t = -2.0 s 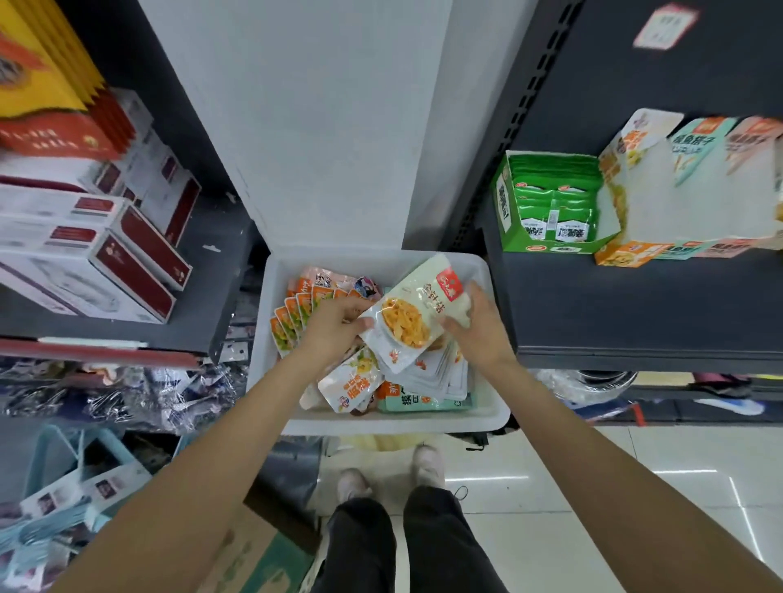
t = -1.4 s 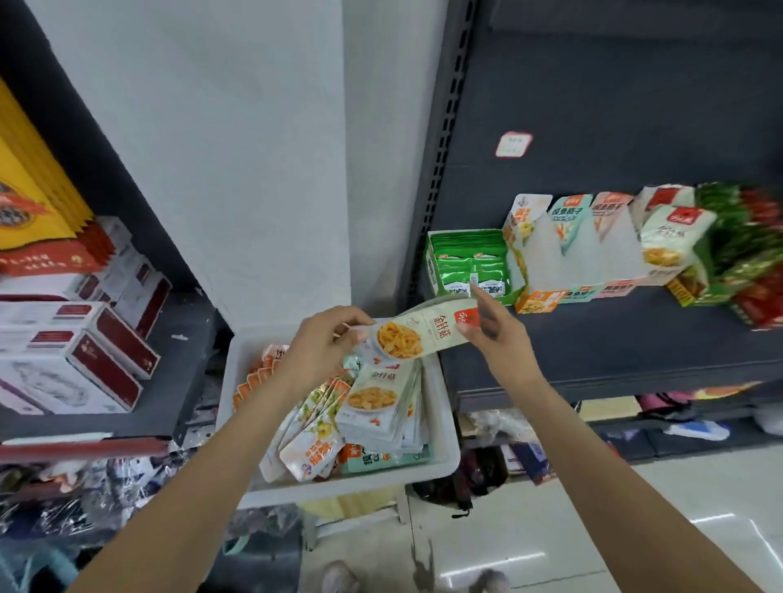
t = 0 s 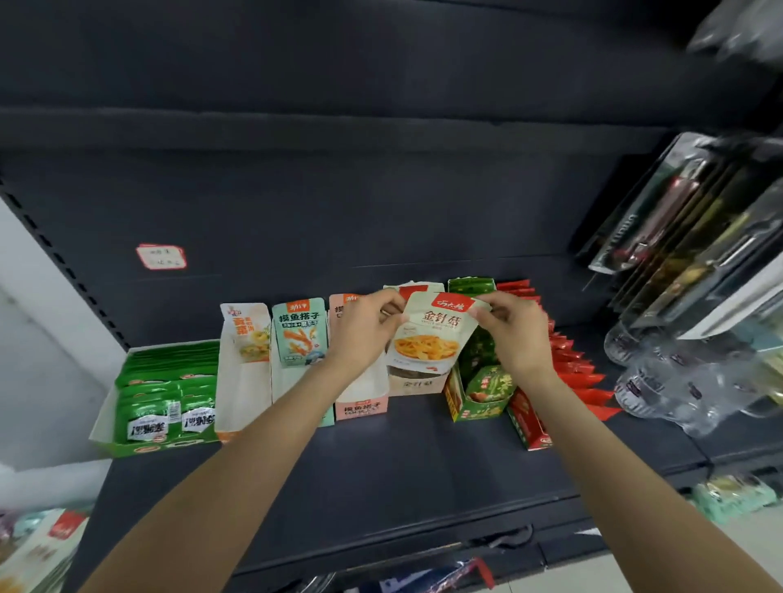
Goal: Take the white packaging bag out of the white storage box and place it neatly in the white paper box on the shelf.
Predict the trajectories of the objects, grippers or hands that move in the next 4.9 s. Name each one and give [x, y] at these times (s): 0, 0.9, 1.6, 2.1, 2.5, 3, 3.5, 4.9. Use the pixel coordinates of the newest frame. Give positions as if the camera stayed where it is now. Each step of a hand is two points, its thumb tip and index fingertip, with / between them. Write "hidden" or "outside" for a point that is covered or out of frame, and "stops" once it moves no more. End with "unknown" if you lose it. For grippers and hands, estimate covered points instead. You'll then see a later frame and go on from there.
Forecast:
white enoki mushroom snack pouch: [432, 333] [416, 346] stops
white enoki mushroom snack pouch: [34, 556] [34, 556] [34, 556] [34, 556] [34, 556] [34, 556] [24, 581] outside
left hand: [407, 315]/[408, 310] [410, 329]/[405, 293] [346, 360]/[346, 344] outside outside outside outside outside
right hand: [475, 306]/[469, 301] [438, 322]/[438, 299] [387, 369]/[383, 347] [219, 575]/[228, 552] outside outside/[18, 561] outside/[9, 583] outside/[55, 523]

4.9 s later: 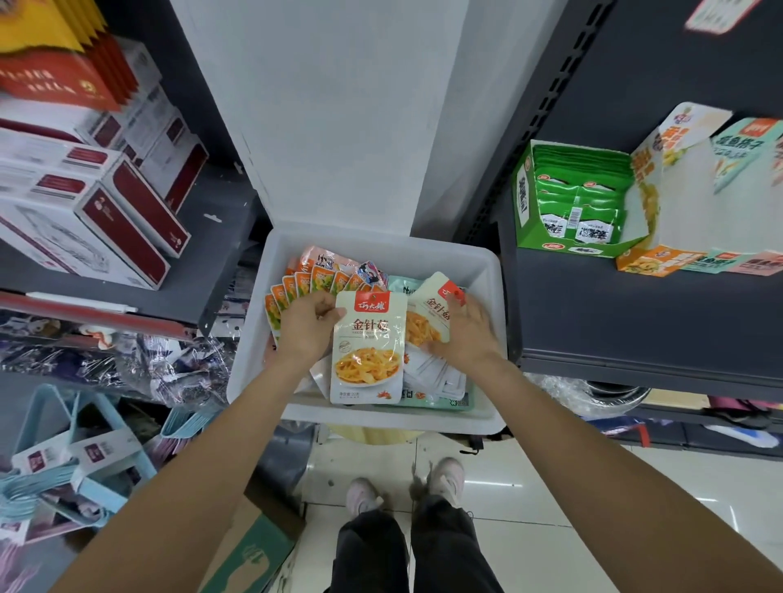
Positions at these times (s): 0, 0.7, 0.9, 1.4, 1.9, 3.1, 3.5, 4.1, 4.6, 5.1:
white enoki mushroom snack pouch: [368, 347] [376, 323] [415, 296] [731, 275] outside outside outside outside stops
white enoki mushroom snack pouch: [428, 315] [431, 324] [494, 296] outside outside outside outside hidden hidden hidden
left hand: [340, 308]/[340, 312] [343, 286]/[344, 290] [384, 249]/[392, 237] outside outside outside outside outside outside [507, 392]/[493, 376]
right hand: [424, 342]/[452, 289] [450, 296]/[440, 294] [504, 265]/[494, 263] outside outside outside outside outside outside [587, 361]/[565, 349]

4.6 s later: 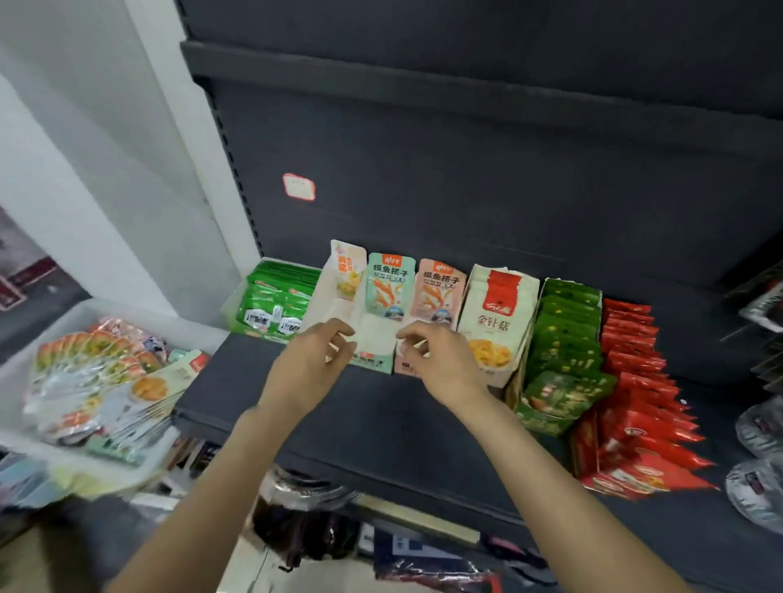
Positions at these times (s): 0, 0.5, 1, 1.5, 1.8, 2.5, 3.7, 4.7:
white enoki mushroom snack pouch: [163, 383] [163, 383] [163, 383] [163, 383] [153, 393] [142, 400] [93, 383] [142, 328]
white enoki mushroom snack pouch: hidden hidden hidden hidden hidden [166, 371] [146, 380] [181, 353]
left hand: [352, 343]/[353, 334] [107, 431]/[119, 420] [95, 389]/[104, 371] [109, 405]/[124, 380] [107, 416]/[134, 375] [130, 383]/[133, 368] [84, 353]/[87, 348] [107, 290]/[108, 298]
right hand: [404, 341]/[395, 332] [162, 411]/[164, 402] [134, 386]/[162, 362] [124, 401]/[173, 371] [109, 411]/[158, 377] [115, 419]/[150, 385] [146, 394]/[188, 355] [218, 335]/[208, 334]

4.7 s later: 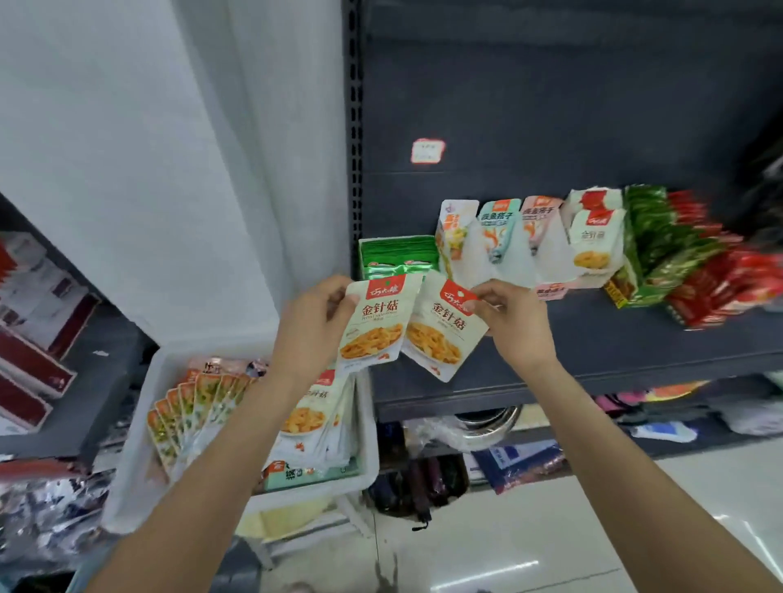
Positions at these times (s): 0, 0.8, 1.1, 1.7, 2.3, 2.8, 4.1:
white enoki mushroom snack pouch: [379, 322] [613, 220] [623, 199] [624, 191] [614, 194] [649, 137] [626, 230]
white enoki mushroom snack pouch: [443, 326] [635, 225] [628, 222] [606, 235] [605, 238] [614, 241] hidden
left hand: [354, 290]/[360, 297] [575, 193]/[580, 198] [585, 175]/[588, 180] [576, 176]/[578, 177] [562, 180]/[567, 184] [589, 131]/[600, 131] [599, 211]/[597, 199]
right hand: [467, 299]/[466, 299] [667, 196]/[657, 192] [647, 195]/[636, 192] [616, 216]/[603, 188] [613, 215]/[599, 202] [630, 223]/[616, 216] [631, 214]/[624, 204]

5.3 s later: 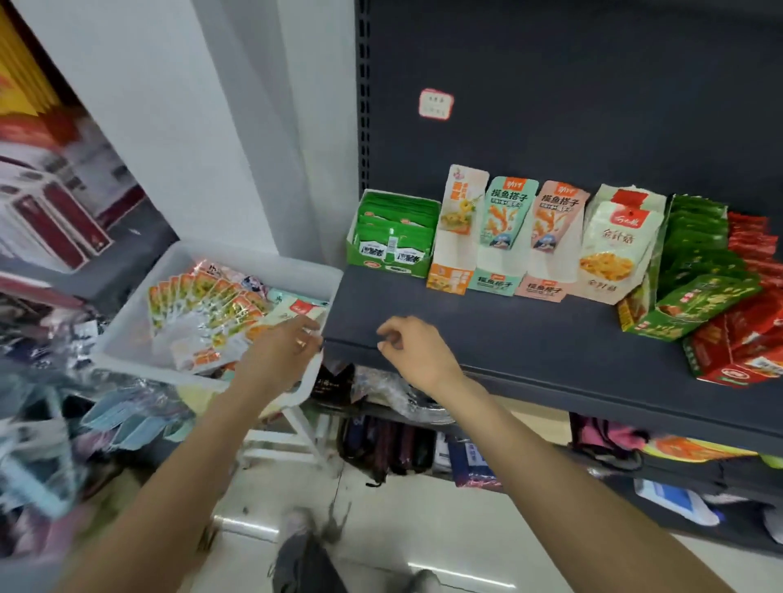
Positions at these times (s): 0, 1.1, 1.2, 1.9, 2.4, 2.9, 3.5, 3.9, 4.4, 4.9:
white enoki mushroom snack pouches: [289, 313] [289, 313] [289, 313] [264, 334] [250, 331] [230, 288] [446, 261] [614, 284] [655, 231] [640, 226]
left hand: [314, 336]/[318, 327] [233, 334]/[243, 313] [244, 338]/[250, 310] [248, 330]/[249, 312] [223, 325]/[216, 317] [203, 248]/[201, 244] [427, 206]/[424, 212] [601, 230]/[609, 224] [645, 190]/[646, 192] [625, 187]/[621, 188]
right hand: [379, 341]/[376, 330] [249, 349]/[277, 319] [248, 348]/[278, 320] [243, 360]/[263, 322] [268, 317]/[287, 298] [255, 261]/[246, 259] [505, 239]/[495, 234] [695, 256]/[703, 245] [721, 199]/[724, 198] [694, 206]/[696, 205]

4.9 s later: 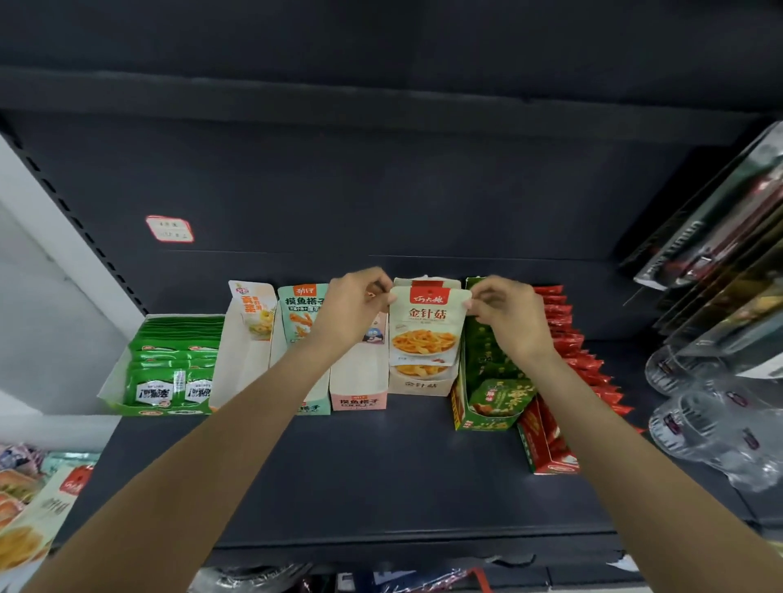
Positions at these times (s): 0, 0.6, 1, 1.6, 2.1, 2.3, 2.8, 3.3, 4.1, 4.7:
white enoki mushroom snack pouches: [426, 325] [425, 348] [423, 354] [422, 353] [418, 365] [418, 365] hidden hidden hidden hidden
white enoki mushroom snack pouch: [37, 520] [37, 520] [37, 520] [37, 520] [37, 520] [37, 520] [37, 520] [37, 520] [37, 520] outside
left hand: [392, 292]/[389, 292] [397, 313]/[403, 308] [396, 314]/[399, 315] [389, 314]/[390, 298] [271, 417]/[277, 404] [165, 493]/[166, 476] outside outside outside outside
right hand: [465, 301]/[467, 299] [459, 316]/[452, 310] [457, 320]/[447, 311] [449, 319]/[446, 308] [334, 418]/[326, 405] [235, 485]/[235, 466] outside outside/[43, 500] outside/[41, 489] outside/[32, 470]

